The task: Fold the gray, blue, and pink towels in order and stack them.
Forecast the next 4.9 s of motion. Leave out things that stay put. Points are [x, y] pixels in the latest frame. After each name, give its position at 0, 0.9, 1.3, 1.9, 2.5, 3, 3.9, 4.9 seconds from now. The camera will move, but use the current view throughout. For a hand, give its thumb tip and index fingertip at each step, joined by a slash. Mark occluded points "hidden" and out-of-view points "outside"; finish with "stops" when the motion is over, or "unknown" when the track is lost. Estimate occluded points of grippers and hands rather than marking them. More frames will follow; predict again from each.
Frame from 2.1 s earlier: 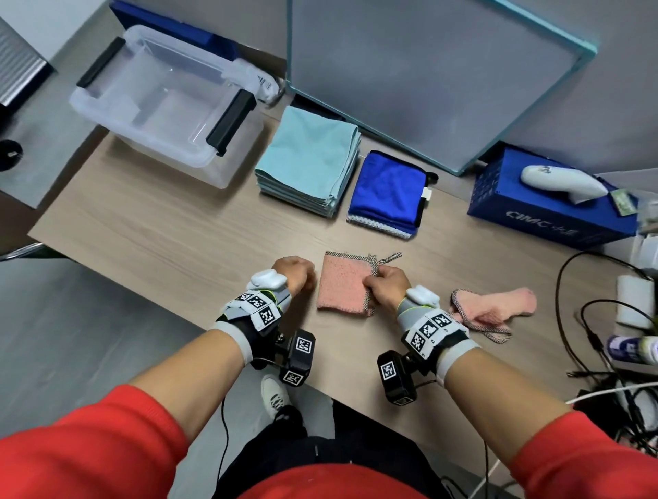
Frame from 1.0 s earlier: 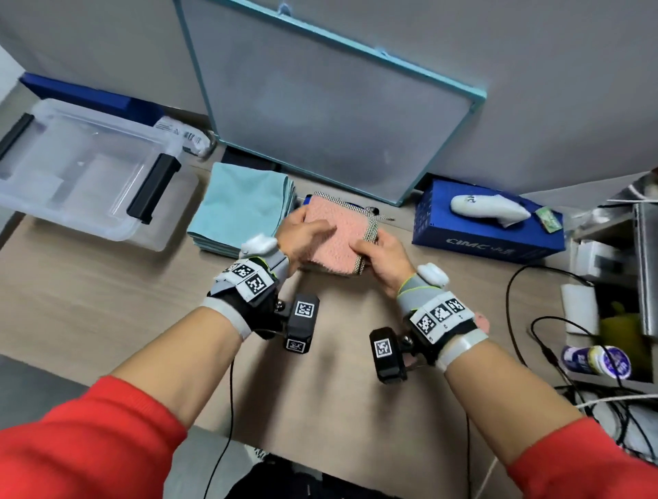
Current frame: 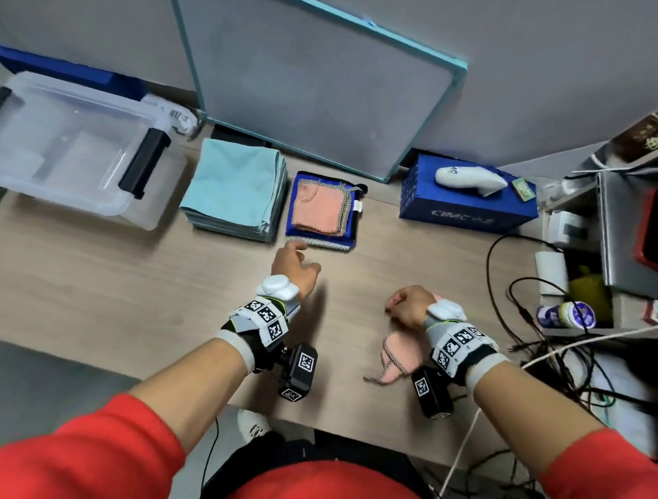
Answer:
pink towel: [403, 352] [301, 298] [275, 290] [230, 295] [244, 285] [256, 283] [271, 312] [274, 314]
left hand: [318, 265]/[309, 249] [290, 306]/[291, 294] [222, 286]/[223, 287] [205, 297]/[223, 256] [178, 301]/[178, 293] [178, 255]/[176, 268] [211, 347]/[212, 348] [229, 287]/[217, 296]
right hand: [387, 309]/[388, 313] [312, 298]/[305, 295] [326, 305]/[314, 301] [233, 298]/[234, 259] [266, 278]/[286, 274] [306, 264]/[308, 263] [318, 356]/[318, 359] [311, 285]/[322, 279]

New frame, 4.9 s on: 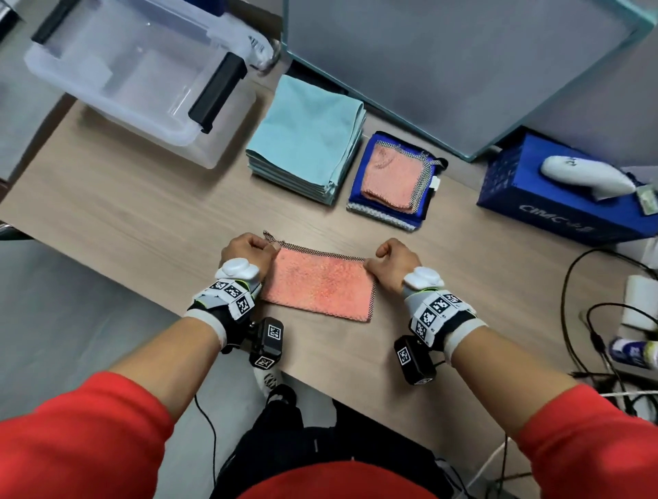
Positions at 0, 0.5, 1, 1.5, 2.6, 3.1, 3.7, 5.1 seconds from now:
pink towel: [319, 281] [329, 277] [329, 280] [344, 260] [341, 253] [334, 252] [350, 251] [401, 172]
left hand: [281, 245]/[268, 251] [289, 279]/[286, 269] [290, 265]/[281, 257] [326, 225]/[345, 246] [337, 244]/[348, 244] [328, 244]/[335, 244] [337, 245]/[342, 239] [381, 195]/[390, 167]
right hand: [366, 261]/[378, 256] [369, 274]/[378, 272] [365, 285]/[371, 285] [333, 240]/[331, 260] [356, 251]/[364, 262] [352, 250]/[367, 254] [377, 242]/[385, 243] [410, 210]/[412, 183]

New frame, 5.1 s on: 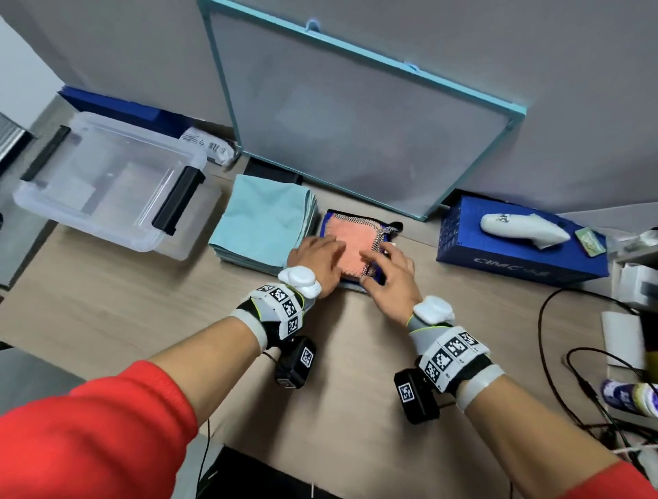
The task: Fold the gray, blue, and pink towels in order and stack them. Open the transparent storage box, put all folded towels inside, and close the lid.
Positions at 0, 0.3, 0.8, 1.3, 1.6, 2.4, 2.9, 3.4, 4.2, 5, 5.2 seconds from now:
transparent storage box with black latches: [121, 190] [121, 190] [121, 190] [123, 207] [118, 231] [109, 250] [112, 251] [112, 251] [102, 285] [173, 334] [173, 334]
transparent box lid: [113, 180] [113, 180] [113, 180] [111, 201] [104, 225] [99, 245] [82, 238] [111, 238] [372, 366] [366, 374] [366, 374]
left hand: [336, 268]/[342, 241] [302, 240]/[312, 225] [91, 163]/[89, 144] [42, 185]/[39, 185] [23, 215]/[23, 214] outside outside [7, 221]/[10, 204] [180, 337]/[178, 299] [251, 349]/[255, 344] [226, 294]/[225, 304]
right hand: [364, 280]/[363, 253] [351, 267]/[354, 259] [203, 205]/[194, 206] [164, 195]/[194, 206] [163, 214]/[186, 228] [185, 252]/[181, 259] [126, 251]/[151, 248] [176, 241]/[187, 230] [436, 374]/[436, 384] [316, 326]/[312, 322] [259, 317]/[270, 282]

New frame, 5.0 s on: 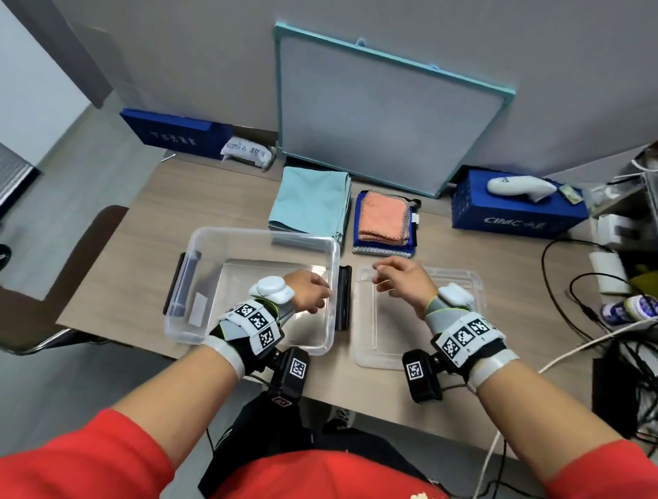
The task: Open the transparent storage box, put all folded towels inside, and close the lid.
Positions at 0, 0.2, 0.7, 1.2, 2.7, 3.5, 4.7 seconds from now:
stack of folded light teal towels: [311, 205] [311, 205] [310, 206] [316, 206] [260, 299] [274, 282] [274, 282]
transparent storage box with black latches: [255, 290] [255, 290] [255, 290] [255, 290] [255, 290] [258, 293] [248, 243]
left hand: [326, 294]/[327, 293] [302, 251]/[303, 258] [285, 187]/[280, 202] [305, 192]/[307, 197] [238, 294]/[232, 300] [199, 255]/[199, 243] [387, 205]/[383, 205]
right hand: [379, 269]/[374, 268] [333, 264]/[335, 241] [324, 206]/[336, 210] [321, 211]/[344, 206] [276, 302]/[304, 279] [323, 265]/[337, 264] [393, 218]/[417, 230]

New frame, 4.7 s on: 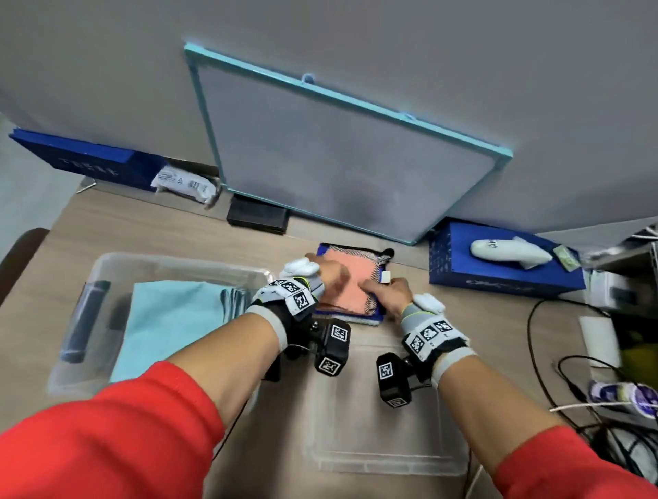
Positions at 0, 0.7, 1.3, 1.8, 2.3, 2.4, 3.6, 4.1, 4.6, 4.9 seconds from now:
pink towel: [349, 280] [354, 263] [175, 311] [186, 323] [156, 322] [161, 323] [157, 331] stops
stack of folded blue and gray towels: [350, 285] [351, 268] [187, 312] [200, 325] [188, 328] stops
transparent box lid: [387, 403] [387, 403] [387, 403] [387, 403] [387, 403] [387, 403] [382, 397] [394, 393] [244, 348] [170, 327]
left hand: [345, 273]/[340, 272] [355, 269]/[350, 254] [153, 315]/[152, 297] [169, 321]/[148, 306] [211, 343]/[177, 296] [215, 344]/[181, 298] unknown
right hand: [355, 281]/[385, 286] [400, 264]/[378, 275] [178, 328]/[189, 320] [175, 341]/[217, 330] [225, 336]/[218, 333] [261, 348]/[254, 345] [454, 430]/[458, 421] [464, 404]/[454, 414] [340, 346]/[333, 361] [255, 324]/[257, 314]

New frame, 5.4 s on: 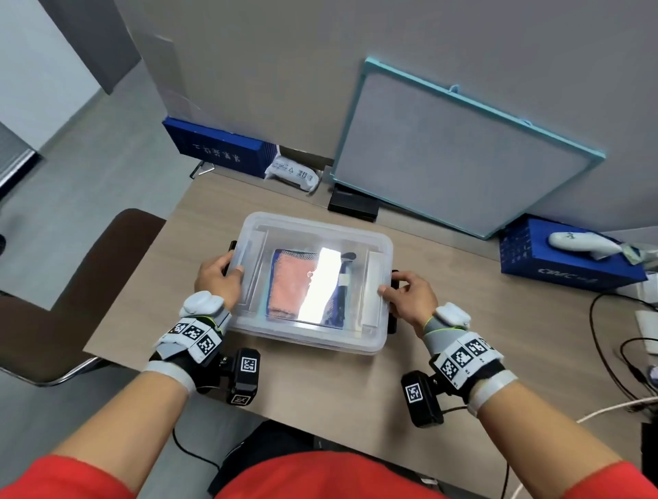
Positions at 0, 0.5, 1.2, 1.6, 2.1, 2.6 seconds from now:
pink towel: [294, 285] [294, 285] [294, 285] [291, 281] [259, 225] [246, 195]
stack of folded blue and gray towels: [307, 289] [307, 289] [307, 289] [305, 286] [270, 232] [256, 203]
transparent storage box with black latches: [309, 286] [309, 286] [313, 287] [308, 285] [269, 226] [255, 197]
transparent box lid: [309, 281] [310, 284] [313, 284] [308, 280] [264, 218] [249, 186]
left hand: [238, 265]/[233, 251] [247, 273]/[214, 265] [242, 271]/[235, 266] [243, 267]/[236, 257] [212, 207]/[207, 202] [211, 179]/[191, 167]
right hand: [378, 287]/[388, 278] [379, 291]/[407, 287] [377, 295]/[382, 304] [370, 283]/[374, 301] [333, 233]/[329, 239] [310, 205]/[314, 209]

